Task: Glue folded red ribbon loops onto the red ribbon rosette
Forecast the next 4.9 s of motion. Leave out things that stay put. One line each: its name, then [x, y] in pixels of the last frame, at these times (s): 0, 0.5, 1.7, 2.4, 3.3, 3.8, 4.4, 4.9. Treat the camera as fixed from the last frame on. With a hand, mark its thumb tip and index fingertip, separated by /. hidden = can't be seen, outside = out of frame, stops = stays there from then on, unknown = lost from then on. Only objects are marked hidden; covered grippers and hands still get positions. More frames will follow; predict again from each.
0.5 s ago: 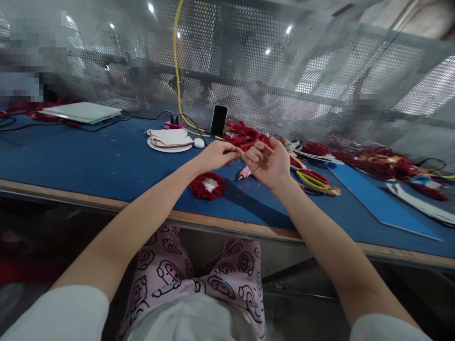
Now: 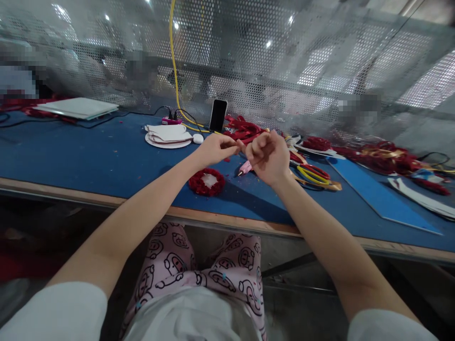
red ribbon rosette: [207, 182] [207, 182] [207, 182] [207, 182] [207, 182] [196, 171] stops
pink hot glue gun: [246, 168] [246, 168] [246, 168] [246, 168] [266, 158] [274, 139] [303, 127] [323, 122]
left hand: [243, 150]/[239, 153] [236, 152]/[233, 152] [210, 172]/[211, 171] [216, 137]/[217, 140] [209, 164]/[220, 162] [203, 166]/[217, 164] [252, 161]/[243, 148] [262, 145]/[260, 139]
right hand: [271, 125]/[268, 144] [269, 127]/[271, 142] [265, 144]/[273, 155] [263, 145]/[269, 157] [256, 166]/[260, 164] [261, 149]/[270, 142] [276, 138]/[285, 134] [284, 134]/[292, 134]

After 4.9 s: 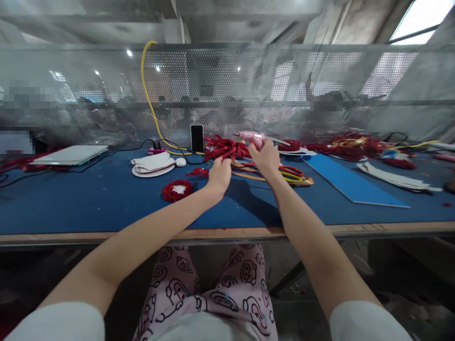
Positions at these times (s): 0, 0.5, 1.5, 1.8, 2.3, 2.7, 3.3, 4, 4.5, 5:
pink hot glue gun: [253, 138] [257, 136] [249, 141] [249, 141] [246, 143] [241, 147] [230, 155] [220, 175] stops
right hand: [251, 146]/[259, 144] [255, 144]/[259, 145] [248, 147]/[254, 147] [248, 148]/[254, 148] [245, 151]/[251, 150] [241, 154]/[248, 150] [229, 168]/[235, 160] [228, 183]/[227, 178] stops

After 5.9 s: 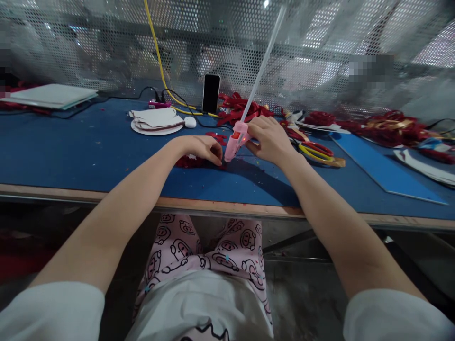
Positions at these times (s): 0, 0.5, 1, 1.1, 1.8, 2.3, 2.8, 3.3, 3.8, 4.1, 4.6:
pink hot glue gun: [237, 139] [253, 126] [251, 140] stops
small red ribbon piece: [223, 167] [223, 168] [223, 169] [222, 169] [229, 154] [234, 138] [234, 136] [239, 130] stops
left hand: [220, 167]/[220, 165] [221, 166]/[218, 165] [219, 169]/[220, 168] [219, 169]/[219, 168] [224, 155]/[224, 156] [230, 140]/[227, 144] [232, 137]/[231, 141] [239, 134]/[235, 132] [238, 133]/[237, 129] stops
right hand: [245, 141]/[241, 135] [252, 139]/[256, 133] unknown

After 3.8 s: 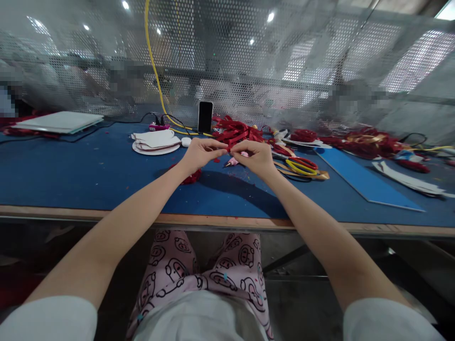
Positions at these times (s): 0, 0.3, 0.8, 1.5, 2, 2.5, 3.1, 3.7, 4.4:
small red ribbon piece: [229, 150] [229, 148] [228, 149] [228, 150] [227, 156] [226, 160] [225, 156] [223, 163] [227, 156]
left hand: [228, 152]/[228, 148] [227, 150]/[227, 146] [227, 149]/[227, 146] [227, 153]/[228, 146] [223, 158]/[229, 142] [222, 163]/[229, 137] [227, 158]/[226, 156] [221, 167]/[222, 168] [227, 159]/[226, 158]
right hand: [233, 153]/[231, 153] [230, 154]/[230, 142] [228, 153]/[228, 149] [231, 154]/[228, 151] [229, 159]/[224, 159] [226, 162]/[224, 163] [225, 157]/[225, 156] [224, 167]/[222, 165] [228, 158]/[227, 158]

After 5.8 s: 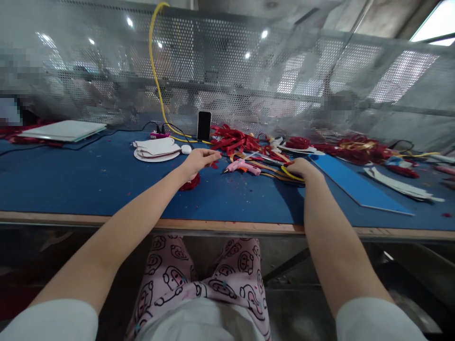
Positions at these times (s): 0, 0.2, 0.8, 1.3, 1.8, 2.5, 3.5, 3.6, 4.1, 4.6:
small red ribbon piece: [219, 153] [217, 152] [213, 150] [209, 145] [210, 146] [209, 149] [213, 143] stops
scissors with yellow and red handles: hidden [291, 166] [270, 137] [249, 147] [240, 158] [237, 161] [240, 155] stops
left hand: [222, 156]/[220, 157] [220, 153]/[218, 155] [214, 147]/[213, 150] [209, 149]/[206, 150] [209, 148]/[206, 149] [211, 155]/[212, 153] [215, 145]/[214, 147] stops

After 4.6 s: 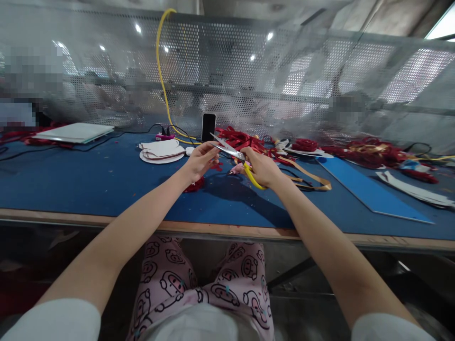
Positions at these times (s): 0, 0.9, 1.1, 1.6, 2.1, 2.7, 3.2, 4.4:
small red ribbon piece: [218, 147] [219, 145] [219, 147] [219, 149] [220, 149] [223, 153] stops
scissors with yellow and red handles: [242, 158] [246, 157] [243, 160] [242, 161] [243, 161] [277, 156] hidden [303, 175]
left hand: [221, 148]/[218, 147] [220, 144]/[220, 148] [221, 146]/[218, 152] [224, 149]/[223, 154] [223, 148]/[221, 156] [226, 151]/[223, 157] [228, 152]/[224, 160] [224, 150]/[221, 155]
right hand: [237, 167]/[239, 154] [238, 166]/[240, 157] [236, 170]/[238, 159] [235, 171]/[237, 159] [235, 169]/[239, 161] [273, 160]/[282, 148] unknown

